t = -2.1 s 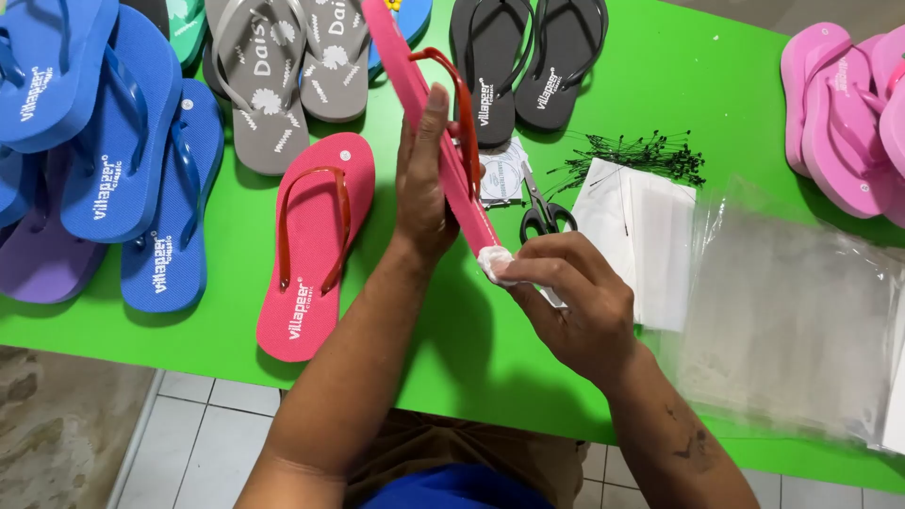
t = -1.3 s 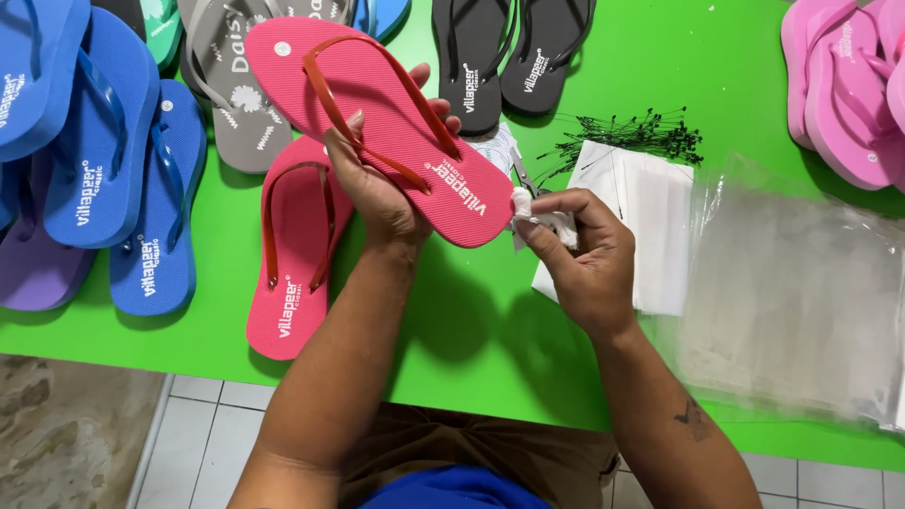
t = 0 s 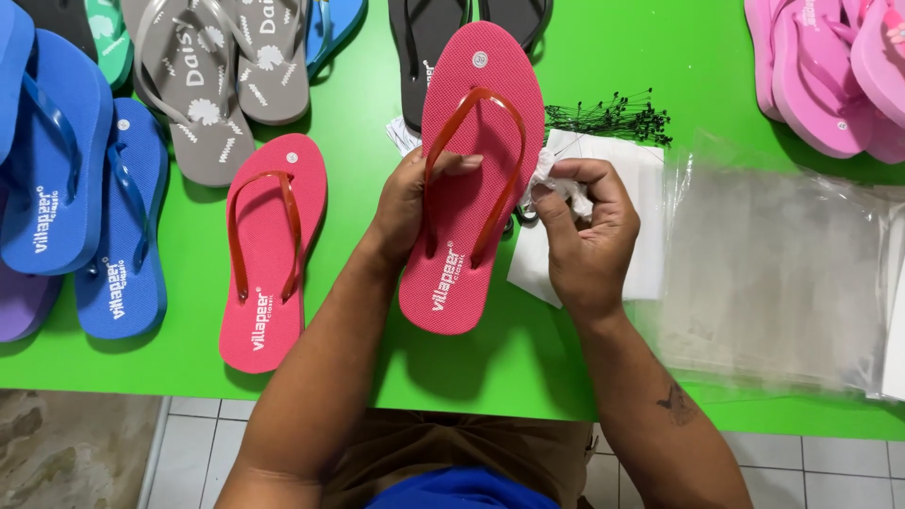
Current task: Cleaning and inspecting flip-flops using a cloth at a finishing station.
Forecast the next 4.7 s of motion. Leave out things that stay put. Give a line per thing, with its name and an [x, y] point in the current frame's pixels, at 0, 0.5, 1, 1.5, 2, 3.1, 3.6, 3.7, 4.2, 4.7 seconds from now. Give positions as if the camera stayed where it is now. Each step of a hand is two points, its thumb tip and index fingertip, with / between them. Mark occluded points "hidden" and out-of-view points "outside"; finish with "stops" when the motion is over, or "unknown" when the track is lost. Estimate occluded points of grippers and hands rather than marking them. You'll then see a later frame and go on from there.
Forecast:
red flip-flop: [470, 177] [433, 148] [439, 150] [439, 145] [508, 179] [420, 138] [427, 137] [439, 140] [460, 156] [485, 160]
crumpled white cloth: [557, 187] [505, 219] [488, 240] [492, 231] [536, 199] [476, 236] [495, 224] [501, 218] [496, 228] [564, 190]
left hand: [478, 159]/[463, 163] [425, 126]/[413, 135] [434, 126]/[428, 135] [401, 103]/[457, 122] [485, 136]/[536, 138] [360, 107]/[422, 84] [355, 102]/[408, 71] [370, 102]/[443, 86] [485, 139]/[422, 91] [478, 178]/[438, 86]
right hand: [539, 186]/[552, 173] [489, 228]/[497, 214] [480, 231]/[484, 215] [477, 232]/[463, 210] [519, 195]/[531, 184] [463, 239]/[464, 226] [484, 224]/[489, 214] [492, 214]/[498, 204] [480, 221]/[488, 214] [547, 180]/[569, 169]

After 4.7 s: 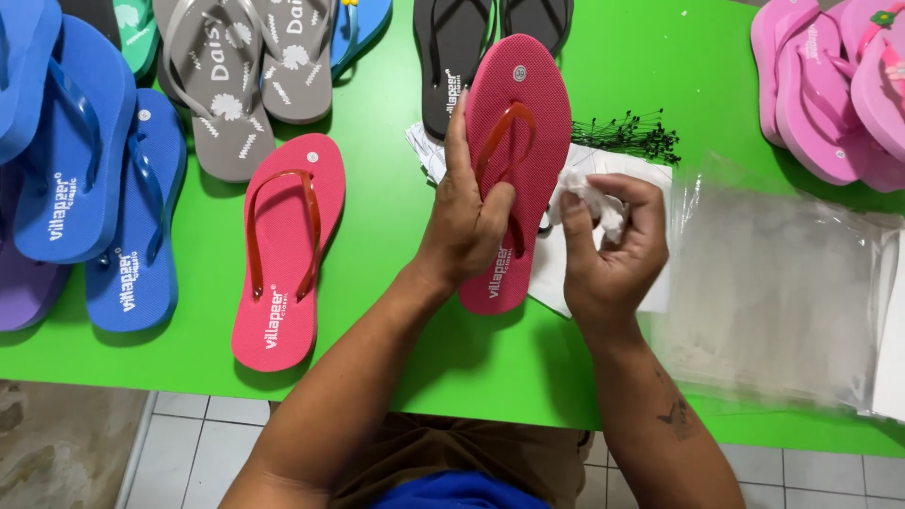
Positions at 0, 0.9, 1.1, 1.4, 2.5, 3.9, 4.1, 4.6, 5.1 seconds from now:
red flip-flop: [509, 170] [519, 175] [508, 168] [517, 176] [426, 139] [396, 130] [423, 144] [435, 145] [367, 140]
crumpled white cloth: [588, 202] [586, 196] [542, 203] [575, 190] [537, 212] [513, 240] [504, 243] [478, 271] [524, 232]
left hand: [502, 187]/[467, 95] [506, 196]/[464, 100] [500, 189]/[456, 94] [503, 193]/[470, 98] [412, 135]/[354, 84] [422, 114]/[421, 100] [443, 111]/[453, 108] [446, 113]/[457, 115] [306, 103]/[373, 79]
right hand: [572, 192]/[594, 182] [569, 185]/[585, 180] [531, 199]/[540, 188] [558, 181]/[569, 174] [521, 217]/[524, 205] [487, 239]/[492, 221] [482, 243]/[484, 224] [466, 276]/[457, 266] [502, 232]/[516, 223]

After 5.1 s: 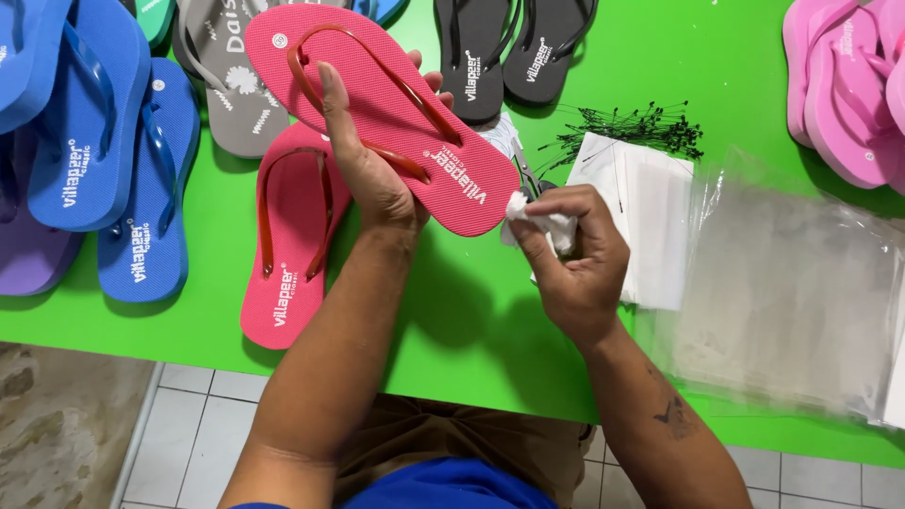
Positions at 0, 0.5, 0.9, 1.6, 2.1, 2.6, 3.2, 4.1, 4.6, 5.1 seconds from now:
red flip-flop: [385, 120] [402, 123] [429, 130] [548, 220] [490, 146] [491, 170] [518, 180] [520, 191] [536, 215] [529, 217]
crumpled white cloth: [540, 222] [503, 260] [540, 258] [618, 210] [650, 188] [607, 194] [613, 200] stops
left hand: [325, 78]/[393, 57] [302, 99]/[321, 36] [391, 70]/[451, 72] [577, 259]/[577, 179] [502, 91]/[525, 132] [501, 123]/[481, 113] [528, 130]/[519, 121] [527, 133]/[516, 132] [564, 173]/[546, 155] [560, 168]/[542, 156]
right hand: [518, 221]/[533, 213] [478, 256]/[491, 249] [523, 250]/[543, 243] [604, 190]/[623, 184] [640, 158]/[648, 148] [591, 170]/[610, 152] [518, 214]/[542, 175] [584, 209]/[567, 181] [605, 192]/[586, 216] [571, 210]/[574, 195]

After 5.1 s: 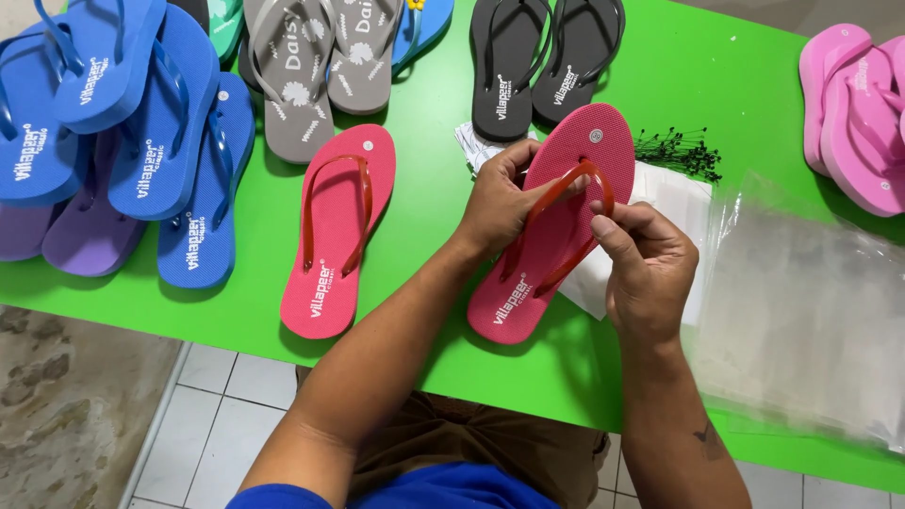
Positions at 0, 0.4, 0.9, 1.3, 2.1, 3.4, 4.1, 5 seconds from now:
red flip-flop: [554, 223] [559, 233] [549, 220] [551, 224] [563, 209] [516, 263] [513, 239] [533, 200]
red flip-flop: [337, 229] [337, 229] [337, 229] [337, 229] [337, 229] [392, 257] stops
left hand: [585, 180]/[568, 169] [592, 190]/[576, 179] [565, 153]/[551, 159] [570, 155]/[552, 161] [562, 153]/[553, 147] [358, 243]/[355, 206] [411, 275]/[394, 256] [390, 235]/[361, 232]
right hand: [595, 218]/[597, 204] [611, 211]/[608, 229] [587, 210]/[575, 220] [577, 223]/[585, 224] [564, 224]/[632, 176] [549, 231]/[550, 201] [556, 226]/[568, 190] [644, 211]/[639, 202]

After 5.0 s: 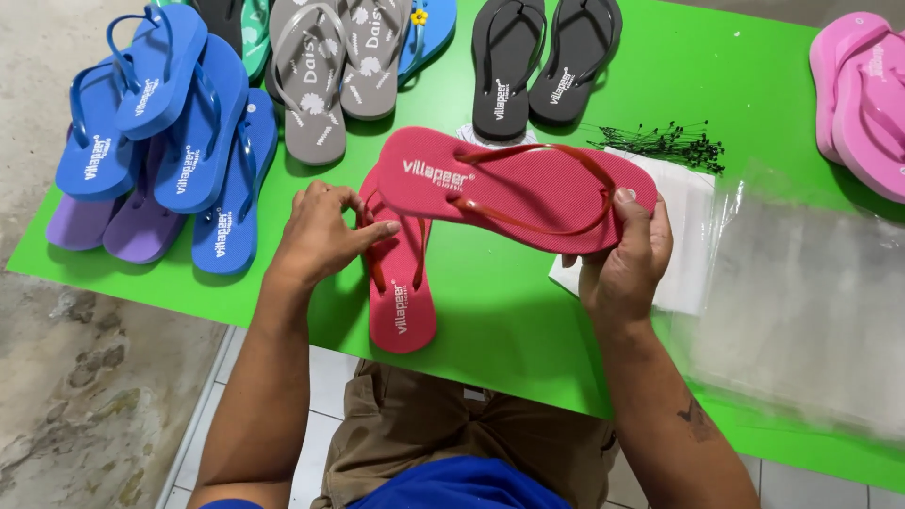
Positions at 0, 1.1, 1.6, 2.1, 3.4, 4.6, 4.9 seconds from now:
red flip-flop: [520, 191] [481, 169] [488, 168] [464, 160] [841, 59] [810, 89] [810, 89]
red flip-flop: [397, 254] [336, 98] [352, 104] [379, 115] [791, 40] [772, 64] [772, 64]
left hand: [391, 228]/[366, 226] [294, 94]/[317, 59] [347, 98]/[369, 75] [370, 108]/[397, 87] [473, 151]/[480, 130] [482, 149]/[490, 150] [481, 150]/[489, 152]
right hand: [625, 197]/[623, 189] [558, 211]/[583, 170] [558, 211]/[576, 175] [539, 221]/[547, 191] [829, 123]/[835, 121] outside outside

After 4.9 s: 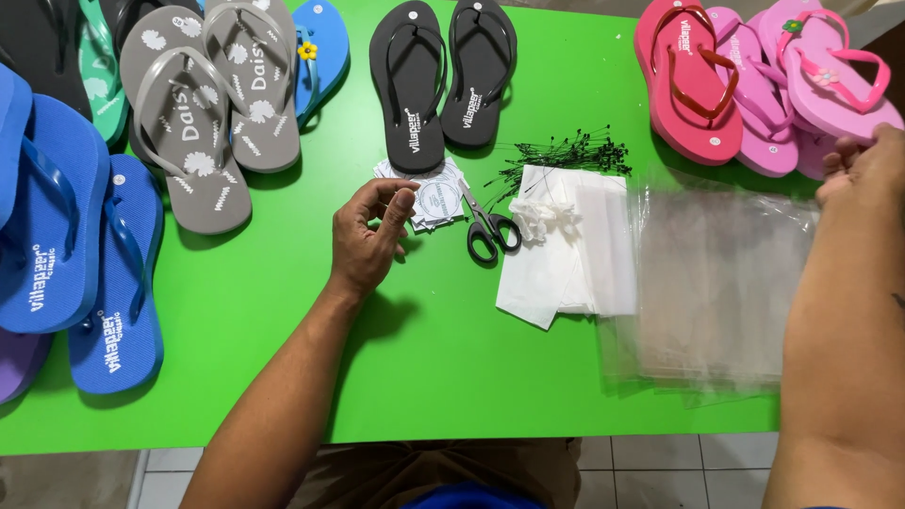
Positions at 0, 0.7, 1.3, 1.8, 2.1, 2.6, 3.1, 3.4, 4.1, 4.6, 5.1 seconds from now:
red flip-flop: [693, 85] [693, 85] [690, 75] [780, 55] [779, 73] [766, 77] [695, 82] [674, 94] stops
red flip-flop: [659, 65] [659, 65] [654, 59] [739, 37] [733, 54] [724, 58] [654, 65] [639, 79] stops
left hand: [407, 196]/[415, 193] [407, 196]/[415, 193] [408, 197]/[416, 195] [413, 197]/[418, 195] [411, 197]/[419, 194] [414, 198]/[419, 195] [415, 197]/[420, 194] [418, 197]/[421, 195] [394, 188]/[396, 214] [409, 201]/[403, 231] [405, 195]/[402, 228]
right hand: [875, 124]/[868, 125] [787, 135]/[783, 147] [697, 121]/[704, 125] [793, 111]/[808, 114] [810, 120]/[821, 142] [781, 126]/[784, 135] [721, 116]/[723, 116] [751, 139]/[745, 165] [417, 275]/[423, 277] [415, 294]/[415, 294] [406, 301]/[411, 311]

